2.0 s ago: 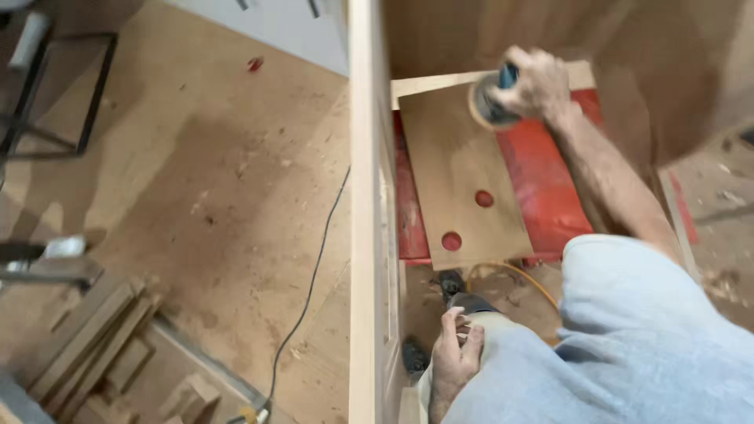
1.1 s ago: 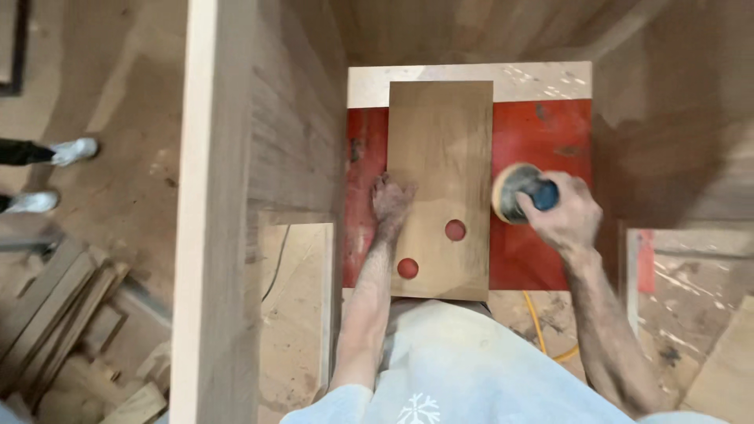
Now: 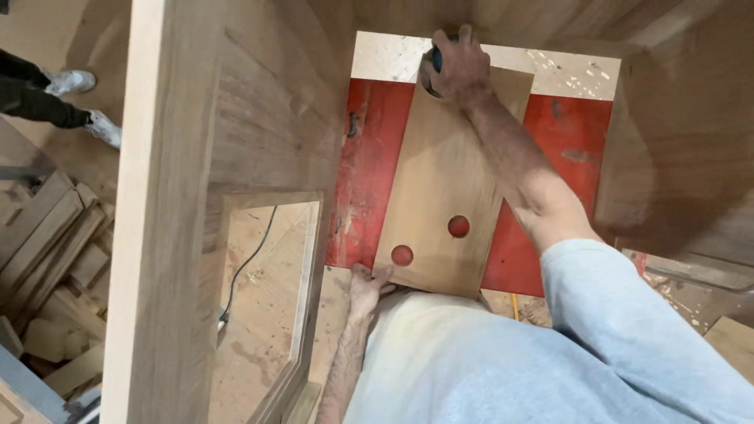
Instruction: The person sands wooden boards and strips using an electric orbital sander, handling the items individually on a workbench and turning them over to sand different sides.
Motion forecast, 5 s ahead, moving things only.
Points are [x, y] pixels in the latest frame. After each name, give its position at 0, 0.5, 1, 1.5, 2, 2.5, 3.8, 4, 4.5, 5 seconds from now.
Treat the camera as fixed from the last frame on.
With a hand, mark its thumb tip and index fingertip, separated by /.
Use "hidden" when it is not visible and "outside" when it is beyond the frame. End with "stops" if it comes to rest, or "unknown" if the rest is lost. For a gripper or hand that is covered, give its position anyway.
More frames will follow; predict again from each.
blue and black orbital sander: [439, 68] [398, 146] [380, 238] [408, 162] [432, 66] [397, 153] [423, 182] [427, 186] [388, 271] [412, 150]
left hand: [389, 268]/[369, 273] [374, 270]/[374, 276] [343, 264]/[380, 272] [380, 262]/[386, 268] [380, 265]/[383, 277] [343, 263]/[373, 270] [375, 266]/[379, 266] [357, 260]/[375, 270] [340, 261]/[372, 264] [387, 268]/[388, 271]
right hand: [424, 62]/[438, 41] [391, 151]/[393, 131] [369, 253]/[367, 238] [399, 172]/[400, 152] [420, 68]/[430, 42] [389, 161]/[392, 139] unknown

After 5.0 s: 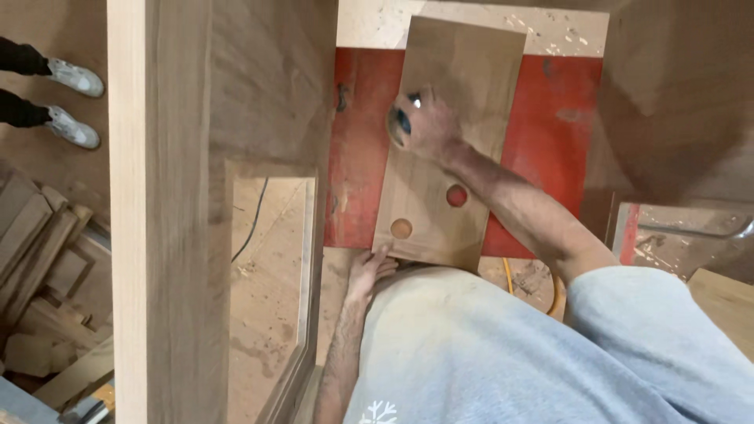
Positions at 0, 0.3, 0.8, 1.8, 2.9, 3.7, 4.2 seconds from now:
blue and black orbital sander: [406, 120] [410, 49] [437, 27] [491, 26] [423, 228] [379, 236] [370, 243]
left hand: [388, 245]/[388, 248] [386, 247]/[389, 247] [387, 245]/[390, 245] [388, 244]/[392, 245] [350, 240]/[373, 247] [340, 241]/[358, 258] [336, 249]/[354, 258]
right hand: [394, 127]/[396, 106] [397, 51]/[406, 26] [422, 19]/outside [477, 22]/outside [417, 244]/[407, 226] [371, 247]/[361, 234] [364, 255]/[361, 246]

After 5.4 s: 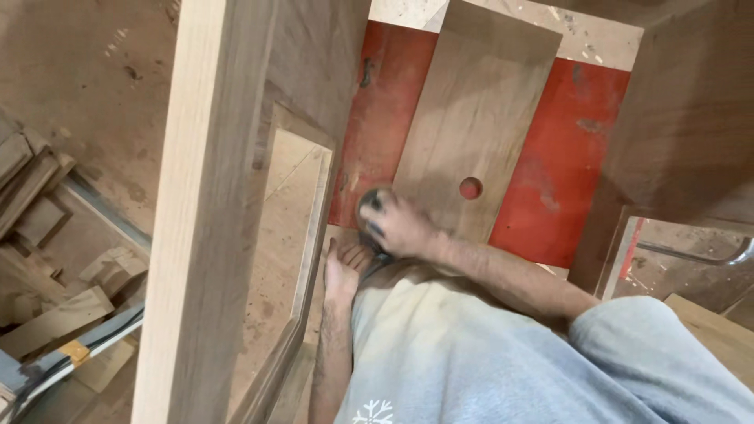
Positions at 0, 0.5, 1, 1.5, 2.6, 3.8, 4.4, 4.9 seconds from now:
blue and black orbital sander: [377, 214] [452, 23] [395, 214] [477, 40] [502, 32] [535, 57] [460, 234] [544, 61]
left hand: [333, 237]/[354, 242] [354, 236]/[368, 242] [355, 221]/[367, 234] [369, 227]/[379, 231] [375, 228]/[372, 233] [382, 219]/[370, 246] [387, 218]/[379, 234] [385, 219]/[380, 244]
right hand: [369, 223]/[365, 204] [445, 17]/outside [388, 228]/[391, 212] [464, 40]/[478, 21] [490, 33]/[510, 2] [522, 51]/[543, 34] [447, 244]/[447, 225] [530, 54]/[554, 36]

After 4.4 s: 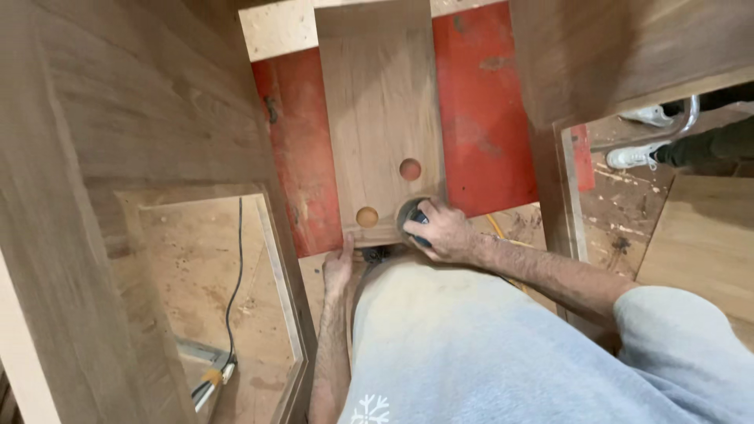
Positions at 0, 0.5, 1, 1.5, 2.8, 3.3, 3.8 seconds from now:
blue and black orbital sander: [419, 223] [421, 37] [418, 87] [418, 123] [413, 225] [352, 240] [433, 197]
left hand: [352, 236]/[356, 253] [351, 238]/[360, 262] [350, 238]/[361, 258] [350, 237]/[360, 258] [352, 238]/[361, 254] [310, 267]/[340, 275] [357, 241]/[361, 256]
right hand: [413, 237]/[404, 220] [405, 36]/[419, 11] [403, 89]/[412, 67] [408, 127]/[414, 109] [407, 238]/[402, 224] [344, 259]/[331, 248] [425, 208]/[427, 193]

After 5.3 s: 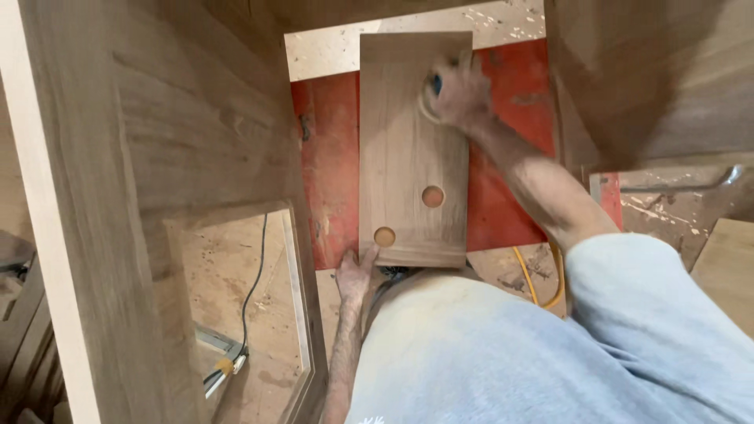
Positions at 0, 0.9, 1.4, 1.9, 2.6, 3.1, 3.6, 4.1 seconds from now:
blue and black orbital sander: [439, 91] [463, 195] [492, 194] [456, 224] [422, 42] [424, 221] [408, 42] [337, 110]
wooden board with two round holes: [413, 152] [418, 150] [412, 143] [408, 133] [408, 140] stops
left hand: [375, 246]/[359, 265] [416, 265]/[399, 244] [421, 253]/[401, 230] [377, 242]/[366, 238] [374, 244]/[362, 233] [377, 243]/[364, 234] [371, 247]/[365, 233] [368, 247]/[361, 232]
right hand: [426, 88]/[440, 66] [456, 201]/[473, 178] [485, 197]/[502, 179] [446, 228]/[454, 218] [413, 44]/[426, 20] [414, 226]/[418, 209] [395, 34]/[415, 8] [331, 117]/[335, 92]

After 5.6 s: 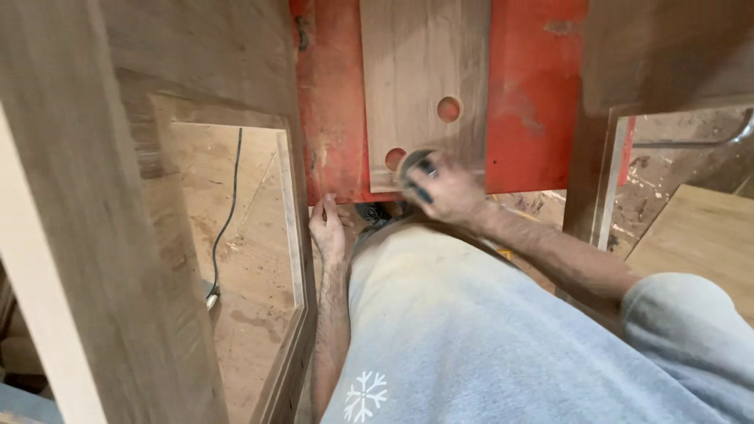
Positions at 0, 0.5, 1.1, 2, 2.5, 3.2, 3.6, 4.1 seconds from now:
blue and black orbital sander: [419, 175] [372, 77] [365, 68] [379, 109] [371, 6] outside [403, 76] outside
left hand: [329, 198]/[335, 196] [321, 214]/[333, 217] [324, 217]/[334, 221] [349, 188]/[347, 185] [370, 187]/[363, 194] [378, 182]/[363, 196] [369, 182]/[361, 190] [381, 175]/[360, 193]
right hand: [406, 190]/[405, 170] [358, 88]/[365, 55] [355, 76]/[357, 43] [372, 131]/[366, 106] [365, 16]/outside outside [384, 88]/[395, 59] outside

